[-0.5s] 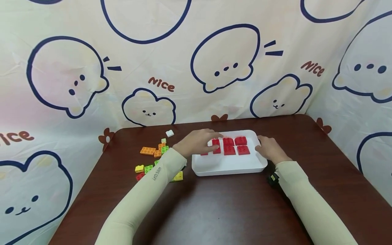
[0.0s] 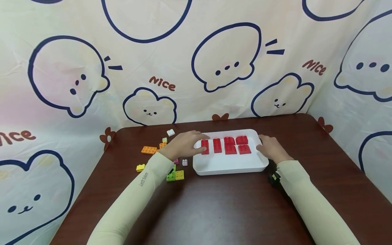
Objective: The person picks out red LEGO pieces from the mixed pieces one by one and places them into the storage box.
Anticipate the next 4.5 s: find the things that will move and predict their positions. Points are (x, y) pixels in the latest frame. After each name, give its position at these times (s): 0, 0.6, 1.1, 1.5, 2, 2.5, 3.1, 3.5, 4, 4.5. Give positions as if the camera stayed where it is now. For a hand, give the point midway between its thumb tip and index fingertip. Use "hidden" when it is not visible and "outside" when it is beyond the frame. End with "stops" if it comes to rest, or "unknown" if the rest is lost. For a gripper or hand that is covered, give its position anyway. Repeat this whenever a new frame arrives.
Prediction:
red LEGO brick: (143, 178) (143, 178) (143, 178) (143, 178) (143, 178) (143, 178) (143, 177) (140, 175) (142, 171) (151, 168)
left hand: (203, 146) (187, 149) (171, 152) (159, 157) (149, 166) (144, 175) (143, 178) (141, 176) (143, 173) (152, 171)

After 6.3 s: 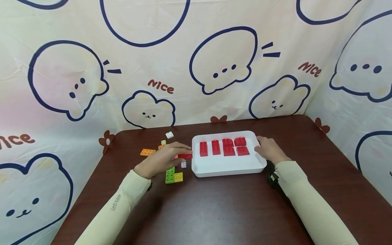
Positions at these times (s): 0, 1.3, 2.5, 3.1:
red LEGO brick: (185, 157) (208, 155) (210, 159) (210, 160)
left hand: (183, 159) (207, 159) (210, 163) (210, 163)

